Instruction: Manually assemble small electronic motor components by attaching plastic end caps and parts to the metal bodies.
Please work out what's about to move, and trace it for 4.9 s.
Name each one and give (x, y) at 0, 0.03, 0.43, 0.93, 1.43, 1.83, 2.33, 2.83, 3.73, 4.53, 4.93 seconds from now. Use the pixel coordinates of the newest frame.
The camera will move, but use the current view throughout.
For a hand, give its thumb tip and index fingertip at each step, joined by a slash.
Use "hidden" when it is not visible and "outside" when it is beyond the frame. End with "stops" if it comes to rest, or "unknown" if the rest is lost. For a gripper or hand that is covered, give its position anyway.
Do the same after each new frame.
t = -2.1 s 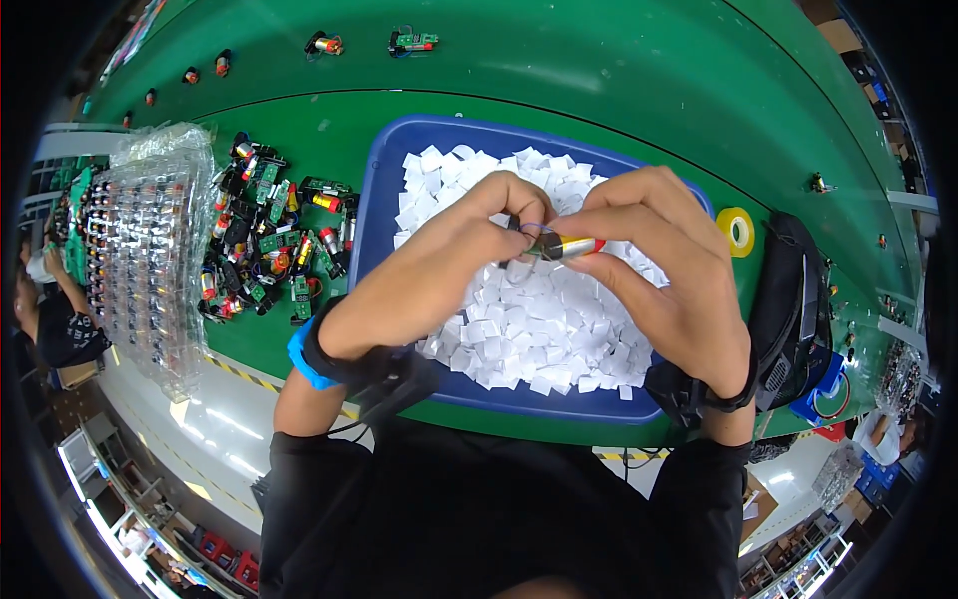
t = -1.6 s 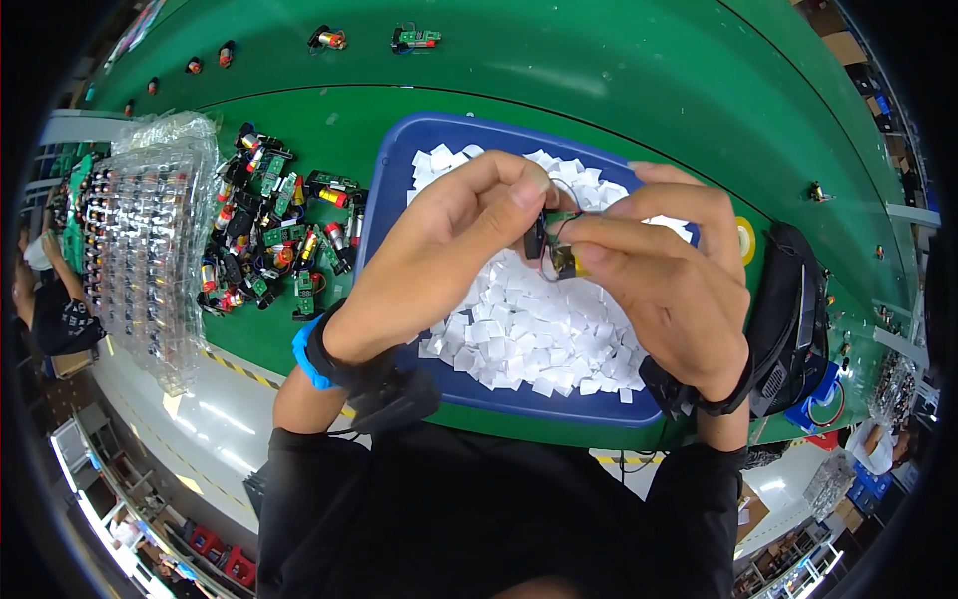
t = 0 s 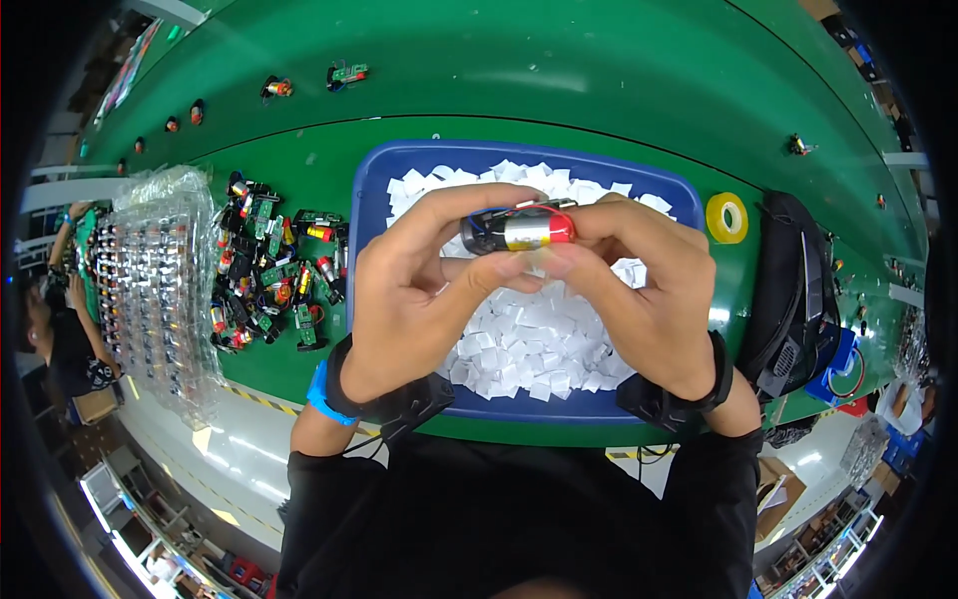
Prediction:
red-tipped cylinder and circuit board assembly: (518, 229) (525, 231) (541, 234) (400, 65) (284, 92) stops
red-tipped cylinder and circuit board assembly: (317, 229) (317, 229) (317, 229) (315, 225) (314, 222) (508, 282) (539, 203) (523, 212) (518, 212) (527, 207) (537, 213)
left hand: (521, 257)/(514, 178) (521, 260)/(516, 183) (527, 253)/(531, 196) (391, 67)/(374, 57) (305, 232)/(304, 200) (475, 249)/(493, 265) (502, 266)/(536, 213) (510, 247)/(541, 218) (510, 261)/(524, 219) (508, 231)/(512, 192) (528, 255)/(516, 179)
right hand: (544, 270)/(554, 232) (543, 267)/(552, 232) (547, 253)/(542, 245) (638, 255)/(612, 260) (614, 244)/(595, 247) (538, 293)/(539, 245) (570, 227)/(585, 189) (558, 231)/(575, 197) (552, 227)/(555, 205) (562, 217)/(568, 192) (571, 220)/(575, 199)

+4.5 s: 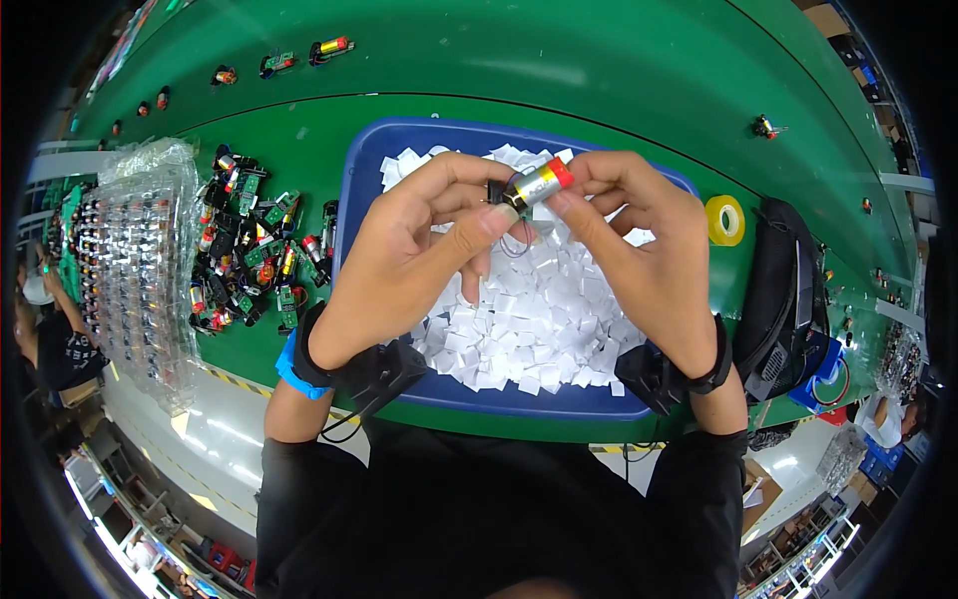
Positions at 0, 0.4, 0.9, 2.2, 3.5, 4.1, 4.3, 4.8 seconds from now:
red-tipped cylinder and circuit board assembly: (527, 192) (537, 198) (519, 179) (522, 243) (523, 225) (525, 242) (539, 234) (384, 36)
left hand: (505, 215)/(510, 175) (524, 242)/(515, 163) (498, 218)/(496, 164) (484, 184)/(528, 199) (513, 257)/(514, 183) (518, 254)/(534, 203) (524, 248)/(541, 198) (389, 41)/(374, 30)
right hand: (560, 204)/(568, 179) (571, 208)/(575, 187) (608, 235)/(608, 205) (559, 281)/(557, 248) (556, 278)/(585, 235) (555, 257)/(542, 246) (567, 239)/(566, 222) (606, 237)/(593, 197)

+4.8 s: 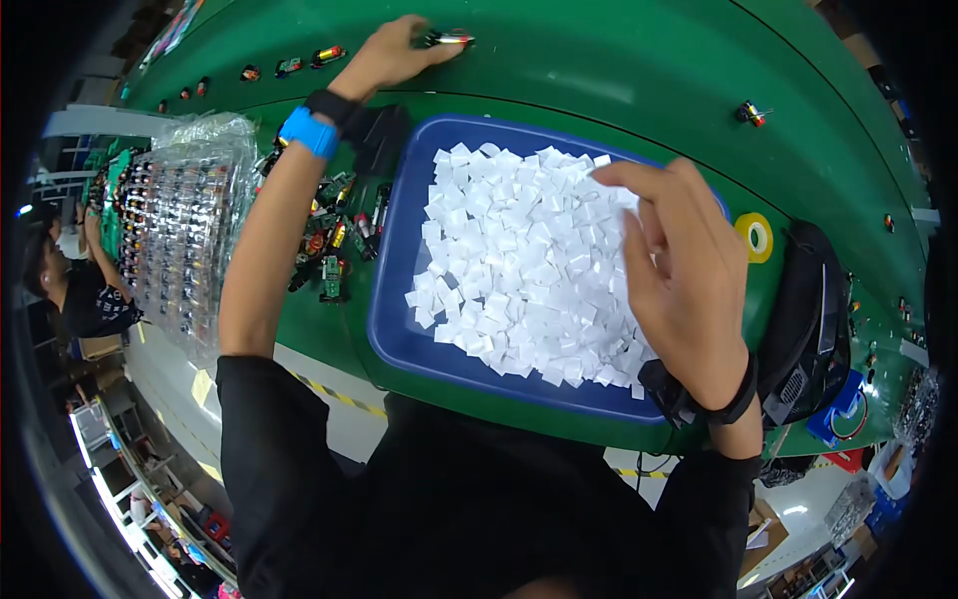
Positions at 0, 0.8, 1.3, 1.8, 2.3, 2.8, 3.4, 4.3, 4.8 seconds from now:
red-tipped cylinder and circuit board assembly: (446, 39) (419, 32) stops
red-tipped cylinder and circuit board assembly: (380, 210) (403, 167) (587, 176) (578, 173) (550, 171) (556, 178) (561, 221) (534, 213) (545, 206)
left hand: (451, 44)/(436, 33) (380, 186)/(385, 135) (529, 218)/(543, 209) (526, 173)/(552, 160) (531, 192)/(537, 162) (556, 229)/(548, 157) (546, 233)/(558, 213) (532, 250)/(568, 208) (559, 250)/(572, 193)
right hand: (627, 221)/(614, 180) (578, 245)/(574, 209) (596, 209)/(581, 203) (590, 205)/(575, 190) (601, 224)/(595, 207) (654, 180)/(661, 141) (592, 255)/(598, 218) (588, 243)/(579, 231) (591, 247)/(593, 228)

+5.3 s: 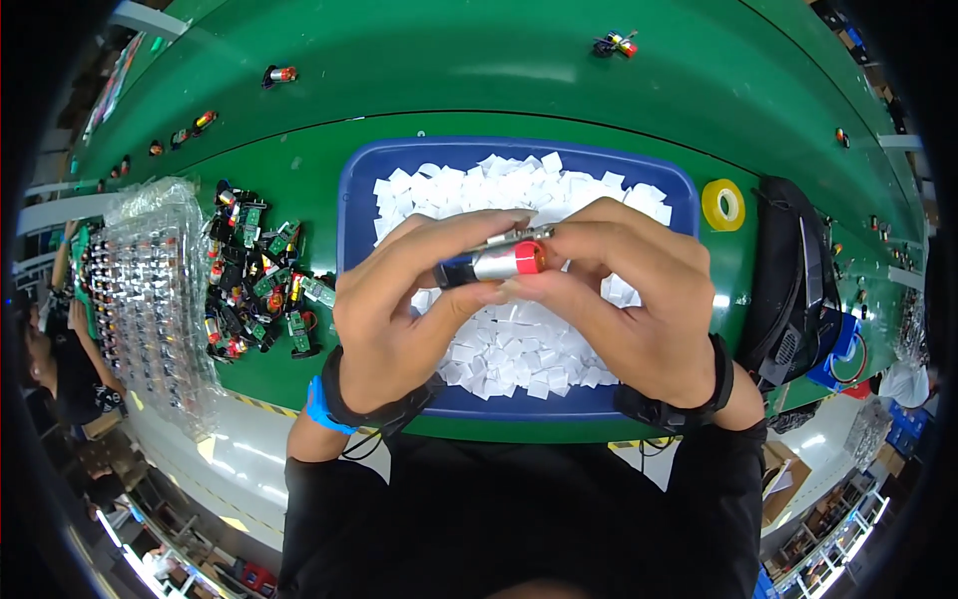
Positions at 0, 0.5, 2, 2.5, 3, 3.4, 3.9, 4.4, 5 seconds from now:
red-tipped cylinder and circuit board assembly: (494, 261) (492, 251) (392, 54) stops
red-tipped cylinder and circuit board assembly: hidden hidden (502, 218) (493, 220) (488, 221) (505, 260) (511, 262) (491, 270) (510, 262)
left hand: (499, 286)/(495, 215) (491, 270)/(491, 209) (481, 281)/(455, 249) (483, 254)/(487, 228) (484, 250)/(467, 226) (501, 280)/(492, 260) (492, 271)/(496, 246) (472, 266)/(484, 250) (492, 283)/(486, 240)
right hand: (520, 290)/(536, 247) (520, 277)/(527, 254) (562, 258)/(558, 229) (538, 250)/(540, 218) (544, 243)/(549, 220) (533, 285)/(508, 226) (542, 275)/(535, 238) (532, 284)/(524, 246) (556, 281)/(535, 260)

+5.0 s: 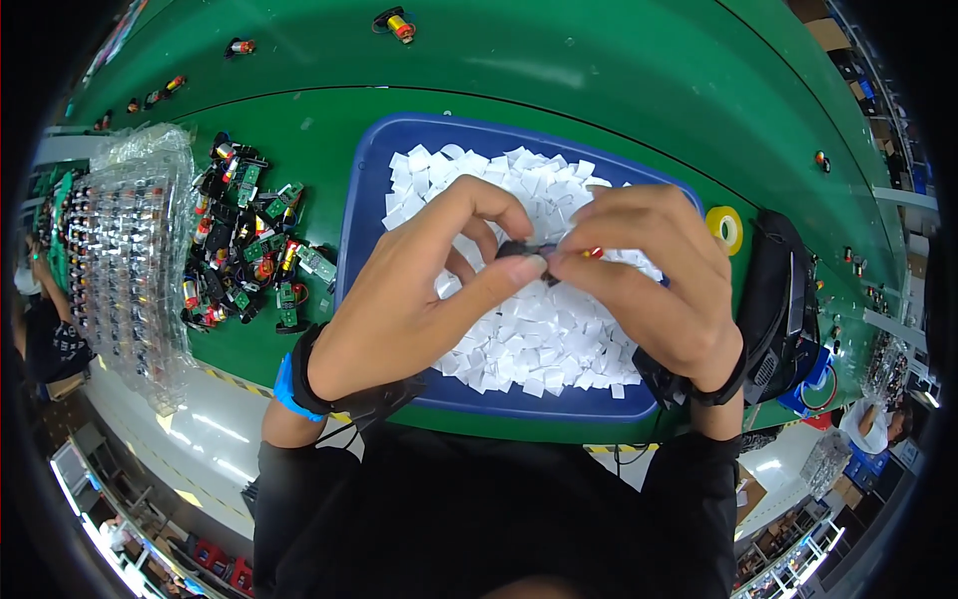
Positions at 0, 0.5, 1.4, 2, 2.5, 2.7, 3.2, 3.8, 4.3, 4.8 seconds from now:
red-tipped cylinder and circuit board assembly: (545, 258) (510, 270) (515, 232) (534, 236) (523, 224) (541, 243) (537, 245) (405, 43) (367, 52) (367, 52)
red-tipped cylinder and circuit board assembly: (314, 264) (314, 264) (314, 264) (314, 264) (314, 264) (314, 264) (314, 264) (314, 264) (315, 260) (552, 214)
left hand: (525, 276)/(522, 232) (499, 237)/(505, 238) (498, 249)/(518, 213) (522, 277)/(537, 213) (518, 267)/(515, 207) (523, 277)/(516, 205) (515, 270)/(529, 214) (413, 46)/(404, 28) (301, 270)/(306, 237) (548, 251)/(535, 206)
right hand: (583, 282)/(574, 259) (561, 288)/(556, 279) (564, 272)/(559, 259) (576, 251)/(588, 261) (583, 271)/(620, 245) (564, 280)/(588, 243) (557, 272)/(560, 244) (595, 258)/(574, 198) (569, 263)/(562, 208) (549, 273)/(577, 213)

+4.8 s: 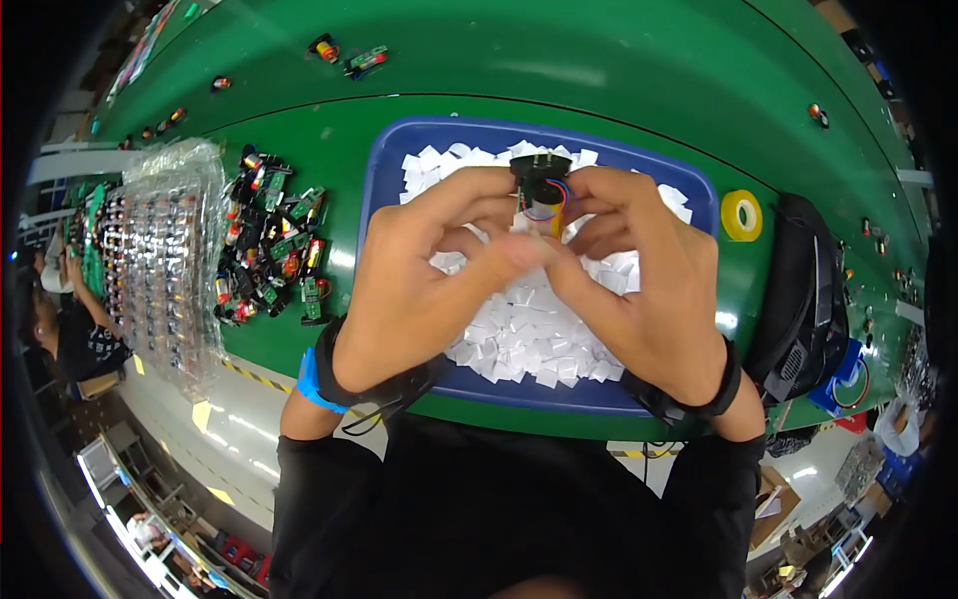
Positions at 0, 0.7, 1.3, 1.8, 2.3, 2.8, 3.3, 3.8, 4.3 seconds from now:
red-tipped cylinder and circuit board assembly: (540, 195) (552, 185) (541, 175) (534, 186) (554, 207) (556, 225) (525, 246) (536, 227) (540, 219)
left hand: (538, 232)/(529, 191) (505, 224)/(530, 192) (522, 208)/(536, 182) (535, 238)/(529, 194) (542, 250)/(541, 204) (521, 227)/(527, 208) (511, 184)/(532, 222) (530, 240)/(560, 201) (544, 252)/(552, 198)
right hand: (549, 257)/(568, 194) (598, 191)/(591, 147) (594, 224)/(596, 185) (591, 208)/(601, 186) (581, 226)/(577, 177) (583, 240)/(586, 202) (562, 274)/(557, 256) (572, 263)/(562, 225) (561, 243)/(563, 217)

